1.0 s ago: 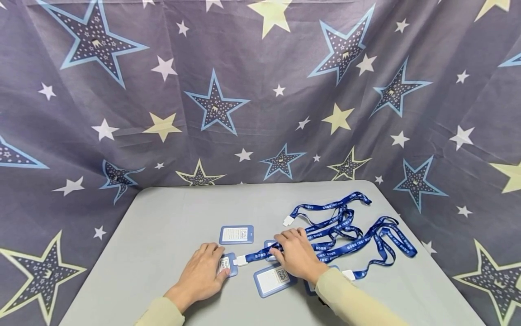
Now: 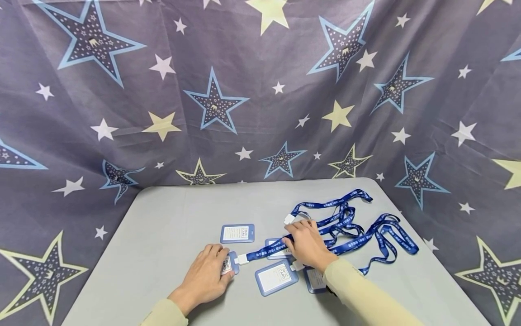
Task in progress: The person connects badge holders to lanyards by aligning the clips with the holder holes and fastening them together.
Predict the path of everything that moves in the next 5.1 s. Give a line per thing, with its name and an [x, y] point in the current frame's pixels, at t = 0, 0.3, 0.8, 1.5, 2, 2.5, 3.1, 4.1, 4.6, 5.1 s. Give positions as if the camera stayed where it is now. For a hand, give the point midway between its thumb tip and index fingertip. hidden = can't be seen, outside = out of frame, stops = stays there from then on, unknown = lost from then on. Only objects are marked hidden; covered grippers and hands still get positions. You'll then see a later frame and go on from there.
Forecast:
left hand: [225, 259] [226, 259] [228, 261] [229, 262] [229, 262] [229, 262] [229, 261] [229, 258] [229, 253] [229, 247]
right hand: [277, 232] [280, 229] [282, 227] [283, 219] [284, 217] [285, 218] [285, 218] [281, 223] [279, 225] [276, 226]

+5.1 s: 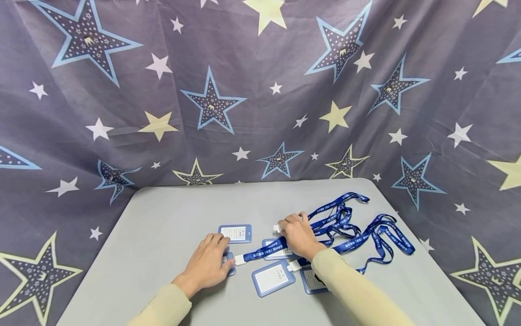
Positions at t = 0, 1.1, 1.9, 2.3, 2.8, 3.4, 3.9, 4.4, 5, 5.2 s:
blue lanyard with white clip: [324, 208] [323, 210] [323, 210] [322, 210] [322, 211] [320, 212] [318, 213] stops
left hand: [226, 248] [228, 233] stops
right hand: [273, 227] [271, 228] [270, 228] [269, 228] [268, 228] [264, 230] [261, 231] [259, 232] stops

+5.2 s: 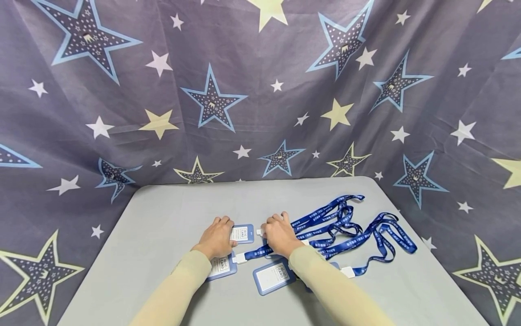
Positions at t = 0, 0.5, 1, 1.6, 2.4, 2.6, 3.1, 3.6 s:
right hand: [256, 232] [256, 232] [254, 233] [251, 232] [252, 229] [253, 227] [262, 223] [273, 222]

